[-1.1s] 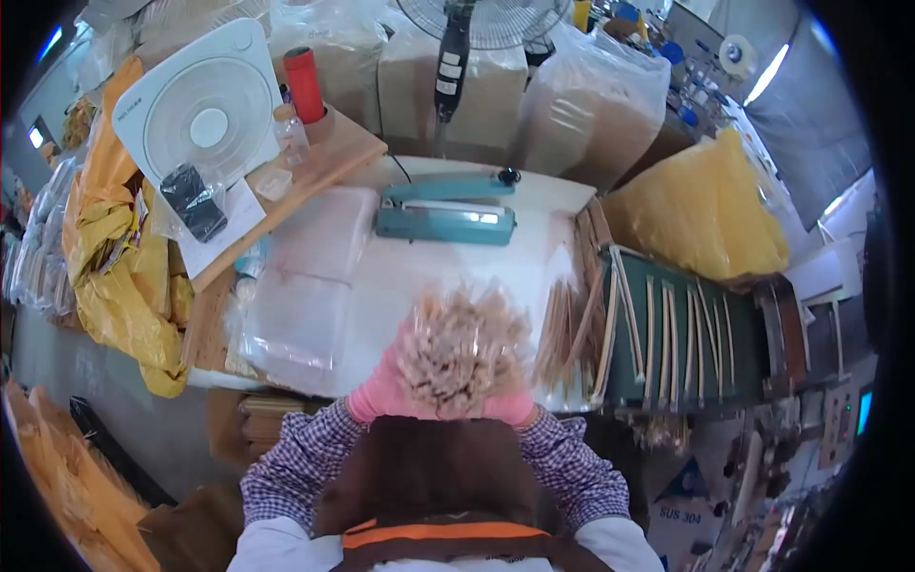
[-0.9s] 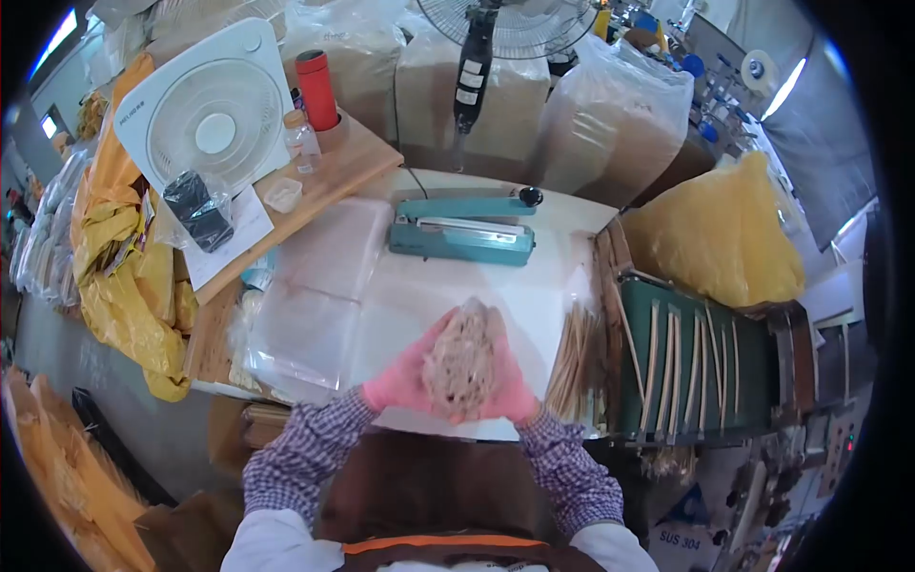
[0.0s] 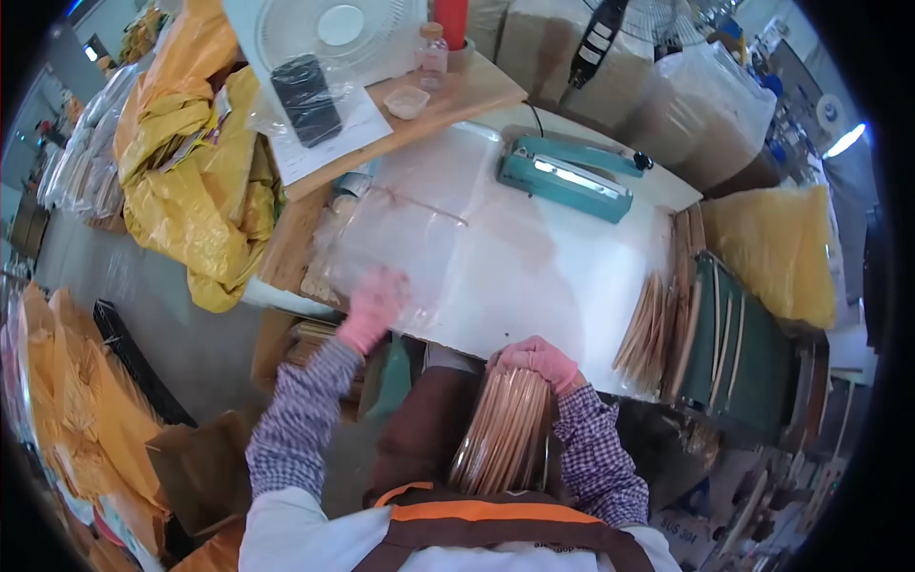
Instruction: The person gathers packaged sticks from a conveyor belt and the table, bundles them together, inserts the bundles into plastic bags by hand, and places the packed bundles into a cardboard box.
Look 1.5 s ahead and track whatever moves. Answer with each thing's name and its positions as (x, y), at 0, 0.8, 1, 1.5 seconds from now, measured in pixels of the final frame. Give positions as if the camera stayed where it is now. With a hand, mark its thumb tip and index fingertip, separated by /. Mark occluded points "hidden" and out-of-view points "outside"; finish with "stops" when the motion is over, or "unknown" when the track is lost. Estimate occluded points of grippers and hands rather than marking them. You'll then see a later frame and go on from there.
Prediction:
bagged bundle of wrapped sticks: (505, 425) (538, 434) (523, 446) (568, 364)
clear plastic bag: (393, 262) (420, 270) (475, 307) (544, 291)
left hand: (406, 291)/(400, 288) (474, 304)/(476, 302) (548, 406)/(555, 398) (579, 339)/(591, 321)
right hand: (507, 364)/(498, 371) (542, 364)/(527, 360) (538, 359)/(513, 351) (589, 373)/(563, 356)

